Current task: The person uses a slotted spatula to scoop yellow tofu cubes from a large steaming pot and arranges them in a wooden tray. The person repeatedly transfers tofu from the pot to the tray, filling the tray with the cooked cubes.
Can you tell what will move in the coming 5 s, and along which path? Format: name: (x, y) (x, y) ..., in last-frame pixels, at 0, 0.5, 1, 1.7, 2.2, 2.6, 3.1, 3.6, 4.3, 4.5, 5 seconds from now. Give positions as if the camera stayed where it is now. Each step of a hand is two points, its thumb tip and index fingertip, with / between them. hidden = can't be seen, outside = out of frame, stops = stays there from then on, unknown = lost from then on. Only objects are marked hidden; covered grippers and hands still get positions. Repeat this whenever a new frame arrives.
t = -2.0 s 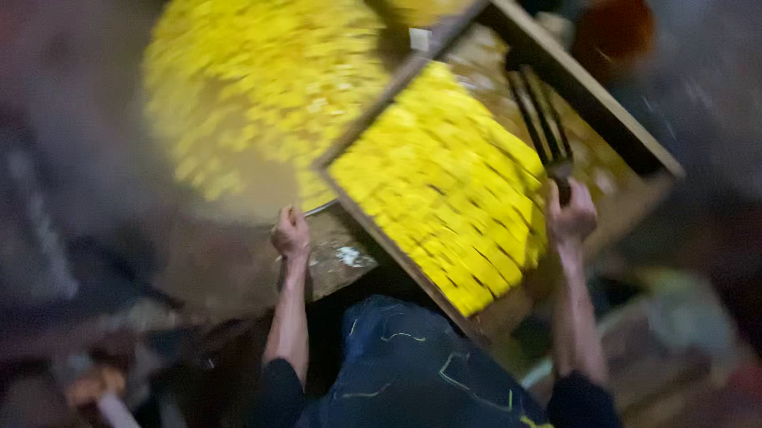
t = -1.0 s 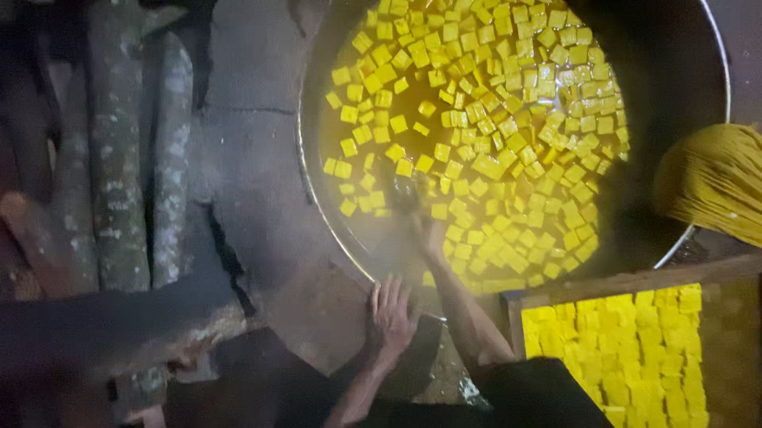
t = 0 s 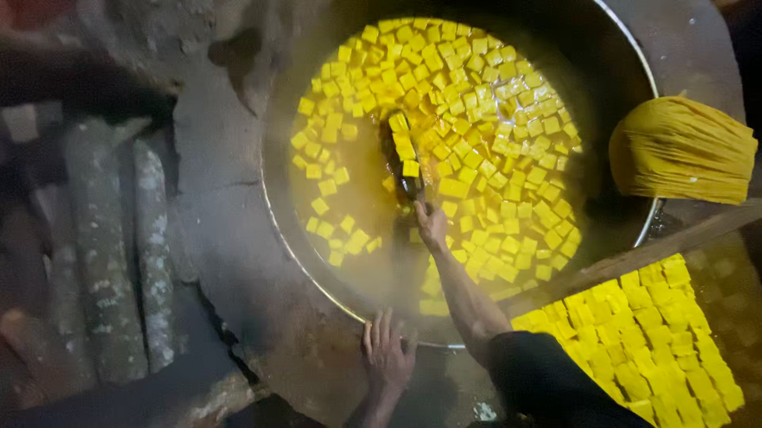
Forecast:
black slotted spatula: (406, 164) (515, 190) outside outside outside outside (635, 361) (402, 262) (361, 197) (383, 206) (377, 156)
row of yellow tofu cubes: (405, 145) (512, 171) outside outside outside outside hidden hidden hidden hidden hidden
left hand: (412, 334)/(399, 320) (383, 327)/(368, 311) (500, 361)/(499, 351) outside outside outside (419, 330)/(405, 316) (406, 342)/(384, 320) (407, 353)/(388, 330) (406, 357)/(388, 334) (401, 356)/(385, 335)
right hand: (413, 196)/(417, 203) (539, 267)/(534, 265) outside outside outside outside (645, 412)/(635, 412) (426, 289)/(433, 298) (382, 222)/(388, 224) (404, 232)/(411, 235) (392, 193)/(400, 201)

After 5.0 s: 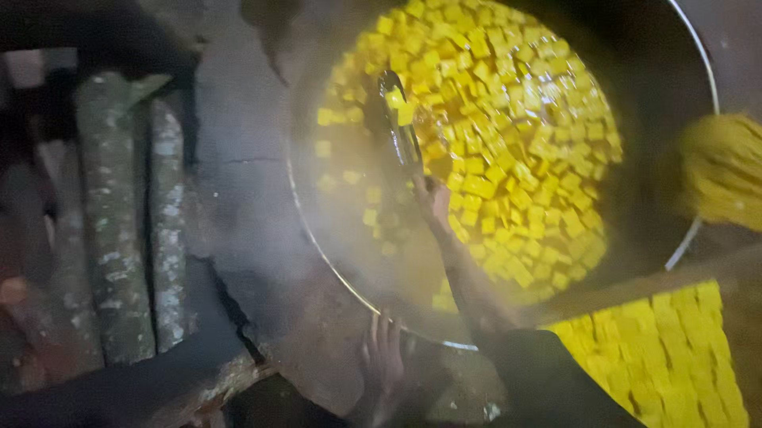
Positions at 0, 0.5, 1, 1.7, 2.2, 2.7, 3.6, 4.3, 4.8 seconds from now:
black slotted spatula: (404, 133) (457, 210) (443, 116) outside outside outside outside outside (467, 251)
row of yellow tofu cubes: hidden hidden (438, 89) (700, 418) outside outside outside hidden hidden
left hand: (409, 339)/(394, 317) (410, 341)/(394, 317) (403, 328)/(382, 303) (425, 328)/(416, 310) outside outside outside (653, 425)/(644, 408) (409, 320)/(393, 295)
right hand: (415, 175)/(421, 183) (459, 241)/(470, 243) (456, 171)/(451, 178) outside outside outside outside outside (498, 311)/(490, 312)

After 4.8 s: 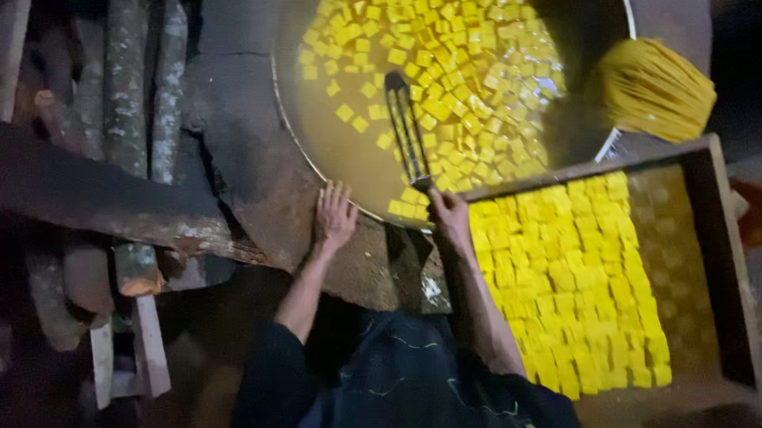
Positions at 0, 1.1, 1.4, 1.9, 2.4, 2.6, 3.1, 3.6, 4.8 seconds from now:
black slotted spatula: (410, 138) (372, 69) (416, 125) (414, 143) (434, 90) (433, 119) (395, 120) (406, 12) (647, 245)
row of yellow tofu cubes: hidden hidden hidden hidden (436, 89) (433, 116) (394, 111) (407, 7) (614, 215)
left hand: (358, 202)/(347, 179) (359, 221)/(348, 204) (358, 218)/(347, 200) (356, 221)/(344, 204) (353, 218)/(342, 201) (355, 215)/(342, 197) (358, 214)/(344, 195) (356, 218)/(341, 196) (579, 194)/(592, 175)
right hand: (433, 192)/(429, 200) (377, 102)/(382, 117) (417, 167)/(423, 176) (404, 164)/(404, 179) (427, 113)/(434, 125) (422, 153)/(430, 164) (395, 141)/(402, 144) (397, 56)/(401, 60) (628, 293)/(640, 300)

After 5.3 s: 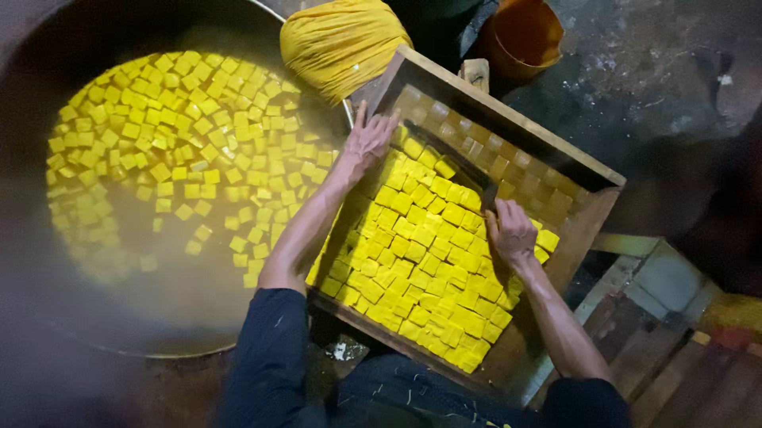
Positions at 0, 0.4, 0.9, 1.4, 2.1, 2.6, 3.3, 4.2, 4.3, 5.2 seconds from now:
black slotted spatula: (457, 164) (442, 146) (182, 233) (178, 236) (187, 207) (172, 195) (125, 168) (463, 183) (492, 186) (512, 191)
row of yellow tofu cubes: (426, 156) (411, 146) hidden hidden hidden hidden hidden hidden hidden hidden
row of yellow tofu cubes: hidden hidden hidden hidden (186, 198) (169, 181) (117, 154) (447, 167) (476, 173) (460, 186)
left hand: (386, 133)/(400, 102) (304, 225)/(304, 200) (228, 294)/(205, 288) (239, 301)/(223, 296) (240, 302)/(228, 300) (238, 306)/(227, 304) (241, 307)/(230, 306) (285, 255)/(278, 246) (334, 229)/(329, 216) (453, 181)/(460, 154)
right hand: (487, 211)/(496, 199) (475, 189)/(482, 180) (232, 250)/(244, 262) (185, 245)/(206, 256) (217, 230)/(236, 233) (182, 212)/(204, 220) (141, 188)/(161, 185) (500, 227)/(513, 221) (530, 231)/(539, 227) (547, 240)/(562, 232)

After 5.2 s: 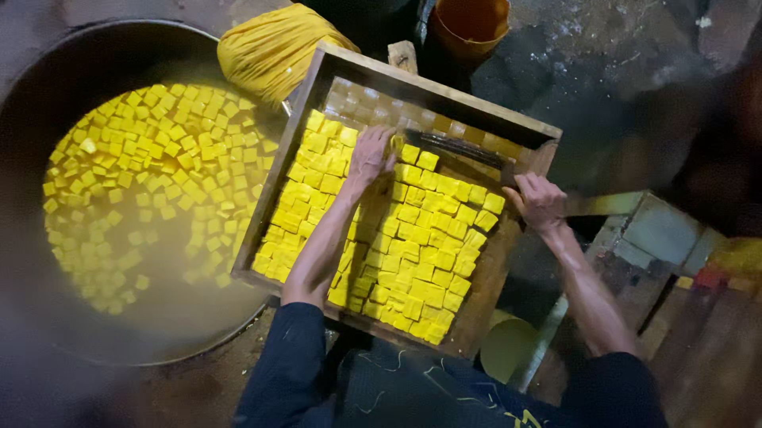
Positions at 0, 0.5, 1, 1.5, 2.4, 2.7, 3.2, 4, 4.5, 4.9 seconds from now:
black slotted spatula: (462, 150) (487, 155) (461, 156) (467, 168) (166, 273) (194, 273) (139, 221) (160, 233) (89, 243) (159, 178)
row of yellow tofu cubes: hidden hidden hidden hidden hidden hidden hidden (140, 235) (79, 245) (147, 176)
left hand: (399, 148)/(399, 119) (410, 139)/(417, 128) (382, 153)/(396, 117) (268, 235)/(265, 231) (233, 308)/(213, 308) (249, 308)/(236, 309) (256, 312)/(243, 309) (245, 308)/(235, 308) (254, 310)/(242, 309) (238, 324)/(230, 327)
right hand: (505, 192)/(518, 181) (520, 201)/(535, 194) (493, 195)/(508, 186) (506, 210)/(520, 199) (214, 281)/(229, 285) (207, 278)/(223, 287) (152, 228)/(170, 231) (184, 235)/(206, 229) (120, 246)/(146, 240) (230, 205)/(244, 199)

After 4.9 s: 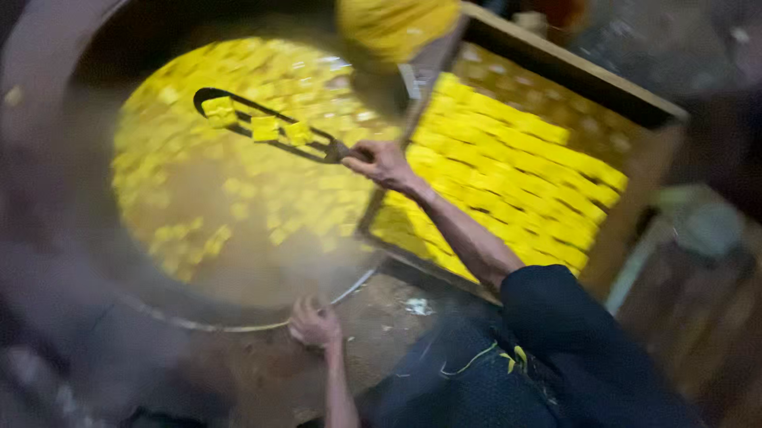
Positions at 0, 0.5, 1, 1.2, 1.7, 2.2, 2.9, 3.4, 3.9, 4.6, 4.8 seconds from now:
black slotted spatula: (279, 130) (605, 149) (658, 150) (686, 159) (702, 165) (683, 169) (272, 205) (197, 181) (494, 161) (674, 172) (673, 177)
row of yellow tofu cubes: (263, 127) (596, 141) (598, 151) (602, 152) (619, 161) (588, 150) hidden hidden hidden hidden hidden
yellow tofu cube: hidden hidden hidden hidden hidden hidden hidden (170, 166) (463, 126) (630, 163) (633, 166)
left hand: (321, 291)/(308, 295) (371, 223)/(360, 213) (562, 154)/(566, 130) (584, 148)/(597, 119) (615, 137)/(613, 114) (457, 205)/(457, 191) (321, 281)/(303, 280) (329, 288)/(312, 287) (307, 306)/(294, 304) (573, 179)/(576, 163) (578, 173)/(581, 156)
right hand: (346, 162)/(354, 158) (644, 189)/(652, 183) (687, 195)/(708, 191) (712, 204)/(736, 201) (738, 209)/outside (713, 222)/(740, 218) (298, 211)/(319, 212) (247, 201)/(259, 204) (535, 213)/(535, 210) (698, 218)/(721, 215) (706, 224)/(730, 221)

